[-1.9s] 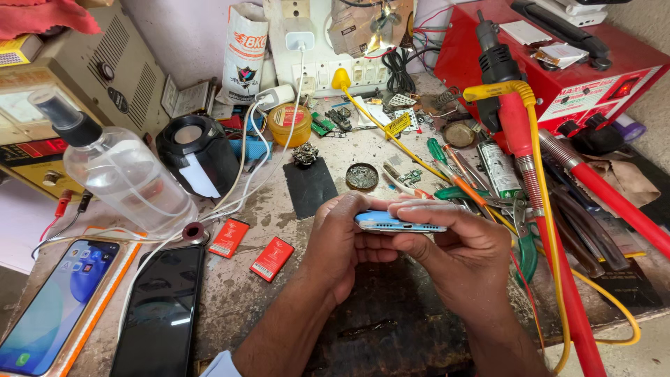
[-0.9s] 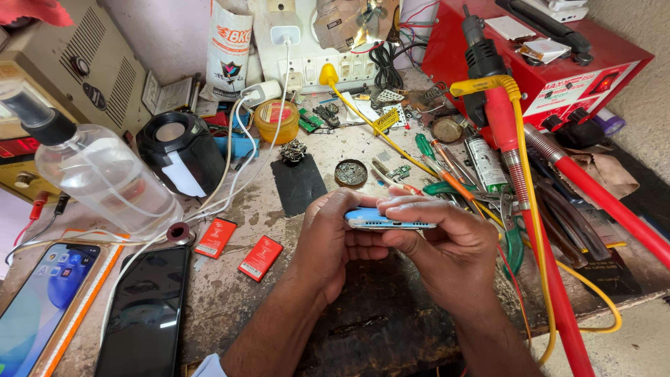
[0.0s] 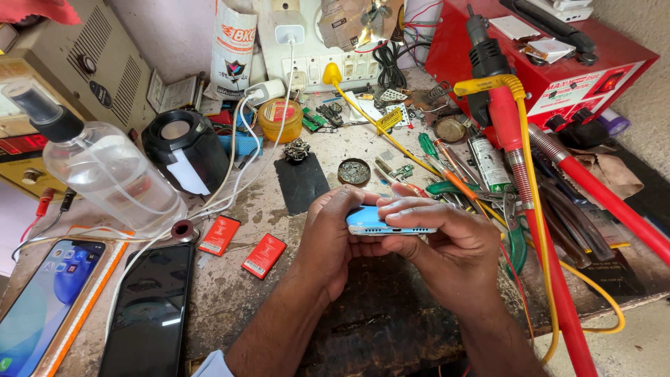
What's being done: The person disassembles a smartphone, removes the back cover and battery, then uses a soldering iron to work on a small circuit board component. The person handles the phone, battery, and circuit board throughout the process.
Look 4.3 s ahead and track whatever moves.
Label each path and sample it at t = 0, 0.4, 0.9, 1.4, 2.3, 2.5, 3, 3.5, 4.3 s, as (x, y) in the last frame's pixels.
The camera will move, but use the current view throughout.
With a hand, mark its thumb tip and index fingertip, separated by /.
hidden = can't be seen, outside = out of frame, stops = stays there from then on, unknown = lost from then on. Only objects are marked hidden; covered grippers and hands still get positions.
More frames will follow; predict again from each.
smartphone body with black screen and battery: (387, 227) (386, 228) (389, 228) (388, 229) (351, 176) (352, 180) (347, 203) (350, 204) (361, 208)
light blue phone back cover: (375, 218) (372, 217) (375, 217) (374, 219) (353, 169) (355, 170) (355, 188) (357, 186) (373, 203)
left hand: (354, 191)/(379, 202) (351, 192)/(378, 202) (352, 193)/(378, 202) (357, 194)/(380, 201) (336, 171)/(297, 149) (346, 174)/(299, 147) (356, 176)/(319, 159) (366, 184)/(325, 165) (352, 180)/(345, 162)
right hand: (386, 243)/(394, 219) (384, 245)/(388, 220) (384, 244)/(390, 219) (379, 247)/(389, 221) (396, 219)/(398, 199) (409, 222)/(419, 207) (393, 241)/(393, 212) (394, 240)/(394, 220) (389, 235)/(395, 178)

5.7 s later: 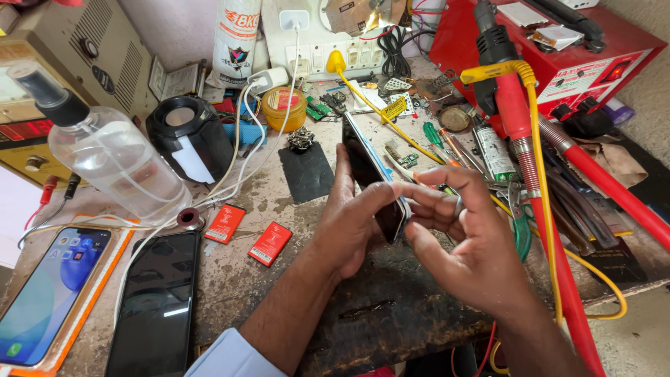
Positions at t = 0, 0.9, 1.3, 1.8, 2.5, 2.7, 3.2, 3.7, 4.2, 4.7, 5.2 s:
smartphone body with black screen and battery: (373, 178) (380, 181) (436, 144) (426, 170) (421, 177) (424, 180) (422, 178) (427, 168) (403, 168) (392, 181) (396, 185)
light blue phone back cover: (381, 168) (386, 172) (483, 114) hidden hidden hidden hidden hidden (435, 166) (411, 178) (418, 179)
left hand: (390, 187)/(345, 148) (388, 171)/(345, 154) (436, 219)/(377, 128) (444, 228)/(424, 167) (438, 228)/(423, 171) (438, 234)/(423, 176) (434, 233)/(408, 168) (416, 219)/(390, 139) (411, 190)/(382, 129) (413, 192)/(369, 138) (421, 200)/(373, 137)
right hand: (413, 232)/(426, 179) (391, 242)/(408, 177) (478, 178)/(506, 134) (449, 192)/(483, 97) (456, 174)/(473, 114) (465, 158)/(476, 118) (479, 154)/(482, 139) (486, 181)/(496, 124) (451, 212)/(473, 146) (431, 233)/(433, 165) (435, 229)/(451, 170)

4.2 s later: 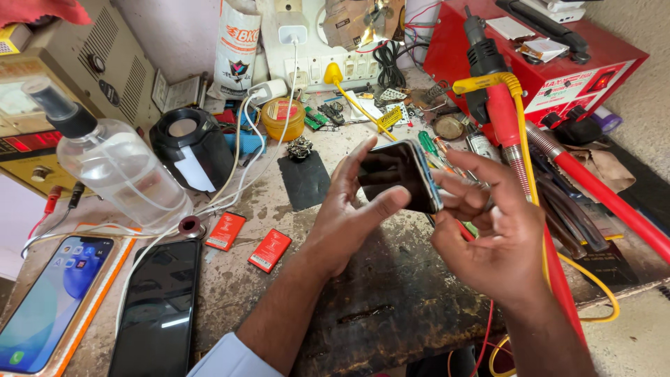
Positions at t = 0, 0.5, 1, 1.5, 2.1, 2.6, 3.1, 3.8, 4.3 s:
smartphone body with black screen and battery: (396, 176) (386, 188) (390, 192) (391, 191) (392, 192) (381, 180) (361, 191) stops
light blue phone back cover: (425, 174) (403, 185) (410, 186) (415, 187) (405, 184) (391, 179) (410, 173) (442, 165) (439, 166)
left hand: (403, 197)/(375, 139) (405, 199)/(363, 148) (413, 206)/(368, 147) (415, 213)/(362, 140) (420, 271)/(376, 141) (392, 178)/(350, 135) (334, 165)/(376, 169) (360, 190)/(376, 171) (354, 189)/(362, 172)
right hand: (442, 218)/(461, 154) (423, 238)/(424, 172) (427, 234)/(440, 177) (433, 222)/(450, 168) (425, 223)/(408, 191) (400, 233)/(401, 198) (447, 204)/(427, 180) (436, 196)/(478, 148) (410, 232)/(414, 199)

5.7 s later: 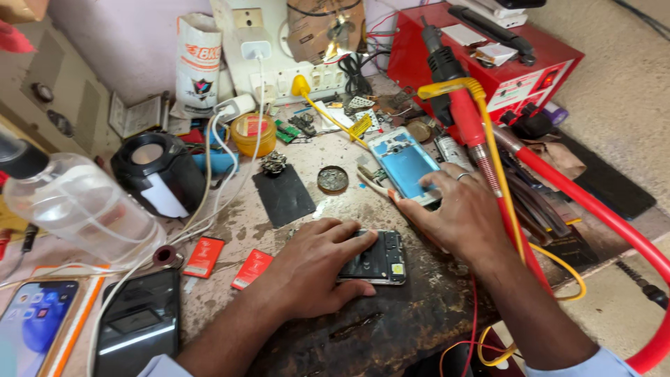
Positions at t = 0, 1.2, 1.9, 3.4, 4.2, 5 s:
smartphone body with black screen and battery: (354, 257) (352, 248) (339, 249) (324, 243) (323, 245) (324, 249)
light blue phone back cover: (406, 167) (321, 141) stops
small green screwdriver: hidden hidden (430, 170) (383, 182) (376, 190) (377, 192)
left hand: (371, 294)/(373, 232) (372, 283)/(376, 234) (357, 283)/(363, 237) (360, 281)/(352, 228) (362, 258)/(351, 231) (360, 221)/(368, 216)
right hand: (400, 208)/(427, 188) (418, 163)/(417, 156) (423, 178)/(434, 172) (377, 202)/(393, 153) (372, 204)/(381, 163) (373, 205)/(383, 164)

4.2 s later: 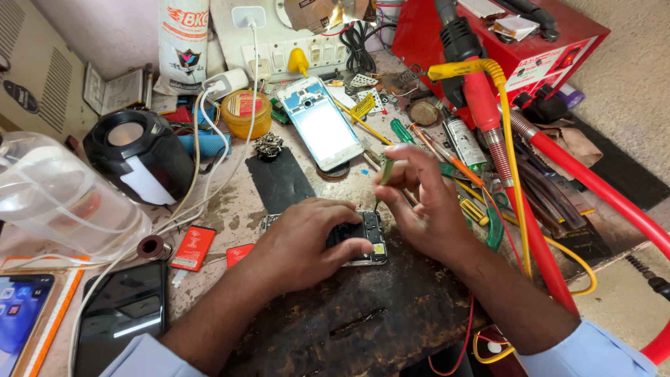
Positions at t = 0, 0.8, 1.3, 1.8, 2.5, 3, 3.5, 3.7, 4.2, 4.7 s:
small green screwdriver: (384, 178) (386, 181) (389, 171) (391, 162) (393, 174) (422, 157) (411, 165) (418, 160) (420, 160) (417, 165)
left hand: (369, 252)/(356, 223) (365, 211)/(374, 205) (378, 211)/(370, 207) (379, 210)/(371, 210) (382, 212)/(374, 209) (375, 209)/(371, 214) (372, 195)/(374, 195) (367, 205)/(368, 209) (385, 205)/(376, 197) (376, 192)/(368, 189)
right hand: (379, 193)/(390, 149) (381, 195)/(394, 150) (381, 193)/(404, 141) (383, 190)/(404, 134) (390, 188)/(406, 133) (411, 169)/(449, 122) (399, 180)/(432, 131) (404, 175)/(438, 128) (407, 173)/(442, 127) (404, 177)/(437, 129)

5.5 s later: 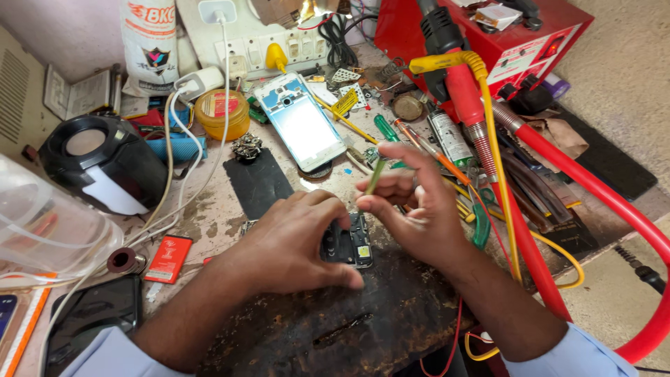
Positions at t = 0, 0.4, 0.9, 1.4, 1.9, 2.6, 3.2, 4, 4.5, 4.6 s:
small green screwdriver: (373, 182) (382, 182) (369, 185) (368, 183) (370, 183) (369, 183) (375, 178) (362, 182) (362, 186) (356, 189)
left hand: (358, 284)/(343, 228) (347, 272)/(338, 219) (348, 272)/(339, 221) (349, 271)/(355, 226) (352, 270)/(352, 226) (351, 272)/(325, 219) (349, 271)/(323, 219) (349, 271)/(324, 219) (348, 272)/(324, 221) (349, 272)/(336, 215)
right hand: (365, 206)/(384, 150) (374, 199)/(396, 146) (353, 207)/(372, 152) (364, 204)/(377, 155) (363, 203)/(376, 154) (362, 208)/(379, 151) (372, 197)/(388, 143) (346, 207)/(368, 150) (347, 206)/(359, 155) (358, 201)/(364, 155)

